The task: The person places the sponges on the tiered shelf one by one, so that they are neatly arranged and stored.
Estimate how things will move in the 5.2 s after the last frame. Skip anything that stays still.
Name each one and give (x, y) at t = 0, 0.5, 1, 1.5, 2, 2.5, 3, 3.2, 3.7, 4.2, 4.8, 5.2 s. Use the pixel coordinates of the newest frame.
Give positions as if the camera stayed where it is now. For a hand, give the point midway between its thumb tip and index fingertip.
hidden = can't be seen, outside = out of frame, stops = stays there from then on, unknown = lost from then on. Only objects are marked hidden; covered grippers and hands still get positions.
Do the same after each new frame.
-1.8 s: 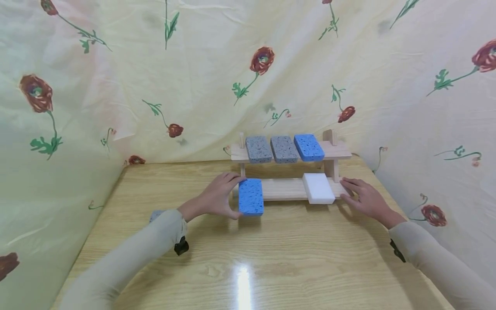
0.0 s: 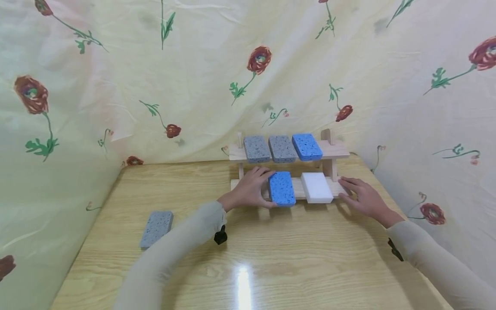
left hand: (285, 188) (288, 186) (291, 187) (291, 188) (290, 188) (290, 188) (289, 188) (288, 189) (281, 192) (258, 198) (219, 205) (200, 210)

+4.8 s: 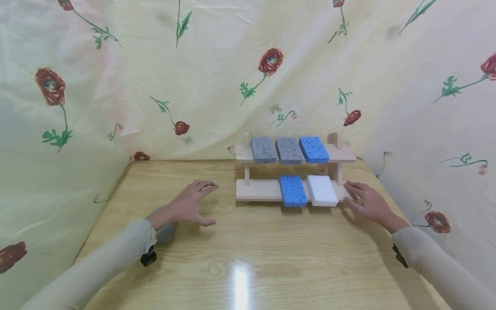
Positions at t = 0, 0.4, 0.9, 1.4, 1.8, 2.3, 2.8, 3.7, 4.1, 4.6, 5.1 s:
gray speckled sponge: (165, 232) (165, 232) (165, 232) (165, 232) (162, 223) (164, 223) (170, 219) (177, 214) (183, 211) (194, 206) (203, 204)
left hand: (225, 204) (206, 207) (191, 214) (179, 222) (172, 224) (171, 222) (176, 220) (183, 214) (188, 210) (198, 206) (207, 204)

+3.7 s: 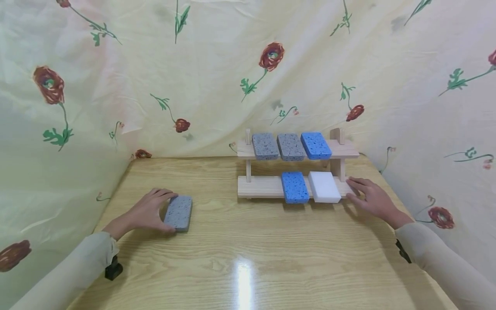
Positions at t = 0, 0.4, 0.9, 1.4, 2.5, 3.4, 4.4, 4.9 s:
gray speckled sponge: (178, 213) (184, 210) (195, 205) (203, 202) (221, 197) (243, 193) (261, 188) (265, 186)
left hand: (185, 212) (190, 208) (199, 203) (209, 201) (227, 196) (248, 191) (266, 186) (269, 185)

